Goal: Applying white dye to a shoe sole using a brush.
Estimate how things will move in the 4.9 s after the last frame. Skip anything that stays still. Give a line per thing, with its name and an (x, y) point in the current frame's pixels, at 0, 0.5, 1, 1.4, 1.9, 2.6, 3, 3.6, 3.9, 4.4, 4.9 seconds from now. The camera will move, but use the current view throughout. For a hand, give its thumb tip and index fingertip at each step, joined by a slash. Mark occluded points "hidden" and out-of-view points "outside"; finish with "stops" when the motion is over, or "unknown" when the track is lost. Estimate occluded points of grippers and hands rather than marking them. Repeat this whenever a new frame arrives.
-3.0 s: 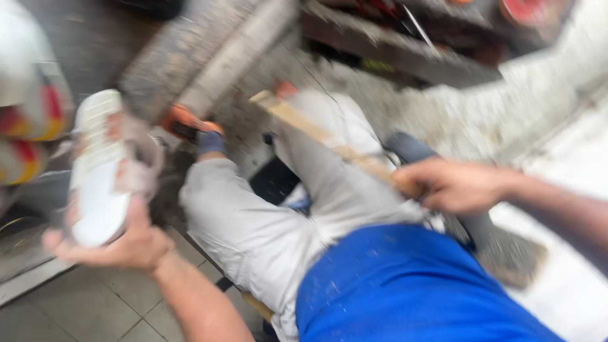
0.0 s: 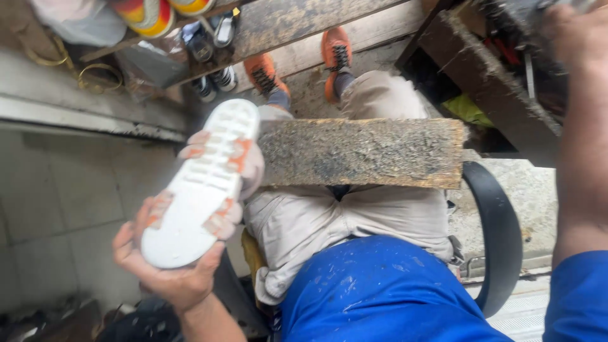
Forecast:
beige strap sandal with white sole: (202, 185) (286, 190) (281, 197) (284, 191) (287, 187) (287, 191) (297, 195) (295, 205) (303, 200) (298, 213) (297, 206)
paintbrush with wooden handle: hidden (387, 117) (506, 137) (483, 135) (486, 123) (480, 142) (415, 153) (368, 196) (375, 180) (373, 194) (371, 222)
small white dye jar: hidden (408, 142) (394, 146) stops
left hand: (218, 243)/(129, 226) (292, 243)/(227, 192) (290, 247)/(229, 192) (299, 245)/(229, 188) (300, 243)/(234, 175) (316, 241)/(249, 185) (334, 246)/(261, 195) (333, 252)/(268, 198) (343, 245)/(271, 197) (342, 258)/(275, 206) (339, 253)/(274, 194)
right hand: (548, 7)/(568, 15) (406, 153)/(421, 128) (486, 135)/(469, 128) (432, 139)/(429, 133) (426, 130)/(433, 123) (467, 113)/(450, 128) (429, 143)/(424, 142) (333, 204)/(352, 192) (336, 183)/(359, 173) (338, 202)/(361, 189) (344, 235)/(352, 228)

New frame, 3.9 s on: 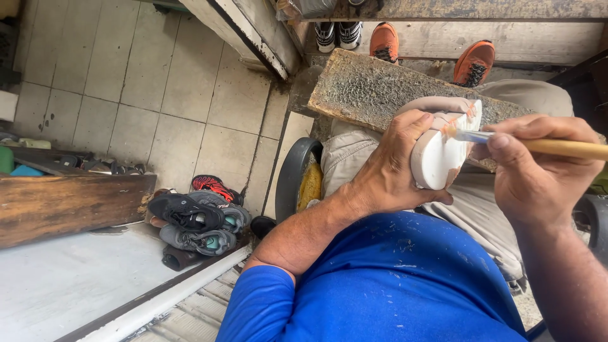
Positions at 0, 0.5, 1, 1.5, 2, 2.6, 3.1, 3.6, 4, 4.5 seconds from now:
beige strap sandal with white sole: (447, 141) (450, 142) (447, 139) (452, 147) (449, 154) (448, 156) (449, 152) (450, 149) (452, 147) (450, 142)
paintbrush with wooden handle: (541, 145) (532, 158) (519, 180) (550, 155) (547, 158) (551, 139) (524, 189) (534, 159) (530, 161) (546, 144)
left hand: (452, 203)/(427, 120) (462, 204)/(441, 122) (456, 201)/(436, 116) (451, 213)/(433, 137) (442, 219)/(423, 156) (435, 214)/(423, 166) (441, 215)/(425, 153) (453, 201)/(432, 143) (455, 208)/(441, 134) (460, 204)/(446, 122)
right hand: (494, 135)/(525, 134) (485, 153)/(520, 149) (476, 184)/(492, 179) (507, 140)/(535, 144) (492, 155)/(518, 146) (499, 152)/(527, 135) (471, 186)/(501, 181) (495, 152)/(533, 145) (490, 160)/(532, 149) (502, 142)/(546, 131)

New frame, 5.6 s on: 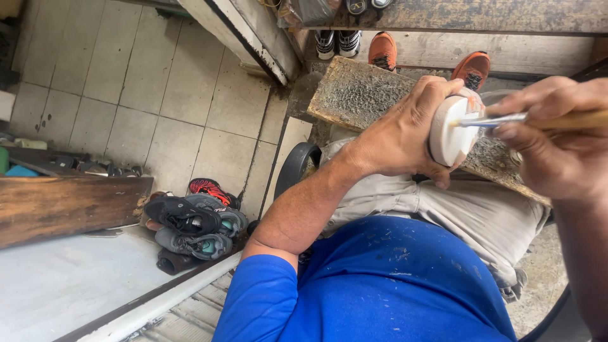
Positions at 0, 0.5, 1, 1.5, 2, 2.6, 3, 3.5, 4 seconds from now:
beige strap sandal with white sole: (456, 128) (443, 111) (429, 128) (423, 151) (434, 164) stops
paintbrush with wooden handle: (543, 121) outside outside outside (576, 158) (569, 125) (548, 140) (527, 161) (536, 151)
left hand: (448, 182)/(458, 81) (438, 171)/(421, 59) (403, 164)/(427, 79) (400, 158)/(431, 98) (411, 168)/(456, 103) (420, 176)/(461, 110) (425, 173)/(461, 110) (424, 169)/(459, 109) (430, 169)/(461, 107)
right hand: (500, 129)/(548, 112) (587, 157)/(585, 148) outside outside (565, 163)/(577, 151) (537, 116)/(567, 115) (518, 137)/(549, 128) (497, 166)/(528, 154) (499, 154)/(538, 138)

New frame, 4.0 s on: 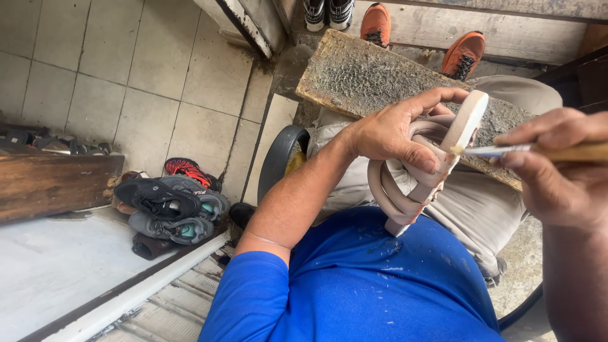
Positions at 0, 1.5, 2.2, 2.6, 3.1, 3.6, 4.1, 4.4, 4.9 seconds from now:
beige strap sandal with white sole: (435, 165) (430, 168) (428, 168) (425, 169) (429, 170) (422, 167) (416, 167) (420, 169) (396, 146)
paintbrush with wooden handle: (546, 152) (570, 132) (563, 129) (548, 150) (551, 143) (526, 159) (529, 148) (520, 142) outside
left hand: (432, 168)/(469, 98) (424, 168)/(460, 100) (402, 159)/(446, 99) (397, 162)/(438, 101) (408, 161)/(446, 100) (400, 153)/(440, 102) (393, 149)/(435, 103) (404, 146)/(435, 103) (379, 103)/(404, 82)
right hand: (505, 152)/(551, 138) (508, 132)/(548, 127) (508, 125)/(542, 121) (479, 148)/(506, 145) (471, 154)/(500, 145) (458, 163)/(481, 165) (465, 161)/(491, 150) (477, 132)/(508, 129) (596, 140)/outside

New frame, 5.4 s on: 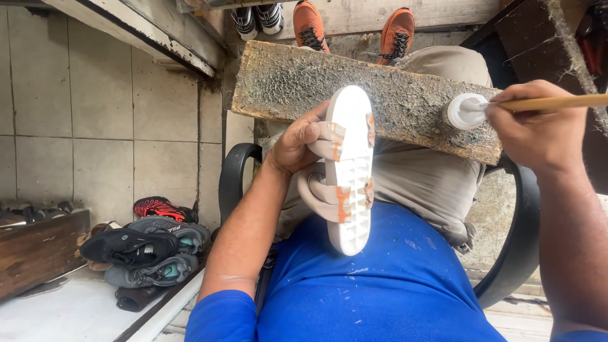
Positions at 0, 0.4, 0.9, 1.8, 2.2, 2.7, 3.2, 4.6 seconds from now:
beige strap sandal with white sole: (347, 171) (347, 168) (354, 170) (363, 178) (365, 177) (362, 172) (361, 172) (363, 181)
paintbrush with wooden handle: (546, 103) (552, 108) (476, 123) (452, 105) (438, 118) (420, 161) (418, 155) (459, 106)
left hand: (316, 131)/(353, 99) (319, 128)/(348, 90) (333, 135)/(362, 91) (351, 146)/(374, 98) (351, 141)/(373, 100) (340, 135)/(365, 104) (342, 133)/(363, 104) (336, 154)/(375, 109)
right hand: (493, 103)/(498, 99) (529, 91)/(540, 107) (478, 125)/(467, 113) (430, 101)/(449, 94) (417, 118)/(437, 106) (390, 168)/(408, 158) (394, 164)/(407, 152) (423, 103)/(446, 99)

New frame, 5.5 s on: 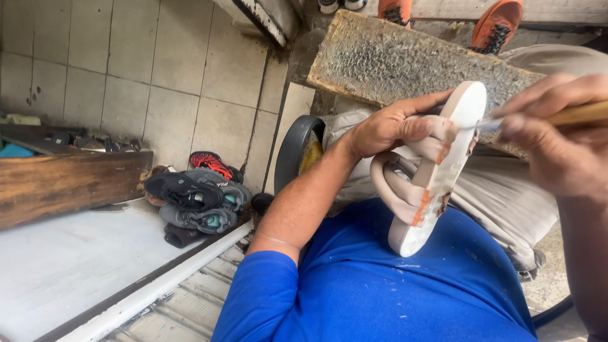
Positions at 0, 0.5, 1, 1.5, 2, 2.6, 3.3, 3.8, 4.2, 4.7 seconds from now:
beige strap sandal with white sole: (435, 169) (429, 167) (428, 166) (426, 168) (431, 170) (434, 172) (434, 174) (427, 172) stops
paintbrush with wooden handle: (546, 120) (511, 161) (503, 188) (512, 177) (528, 144) (572, 134) (566, 124) (562, 125) (549, 184) (568, 182)
left hand: (426, 125)/(456, 93) (424, 120)/(449, 96) (424, 117)/(446, 96) (427, 120)/(451, 96) (425, 124)/(455, 94) (422, 134)/(459, 95) (411, 136)/(451, 102) (399, 133)/(440, 99) (393, 133)/(427, 99) (398, 133)/(438, 95)
right hand: (505, 119)/(535, 114) (473, 159)/(502, 165) (464, 184)/(486, 183) (480, 164)/(511, 168) (492, 135)/(518, 139) (513, 123)/(523, 130) (505, 111)/(543, 118) (505, 110)/(537, 114) (468, 183)/(475, 183) (490, 165)/(481, 172)

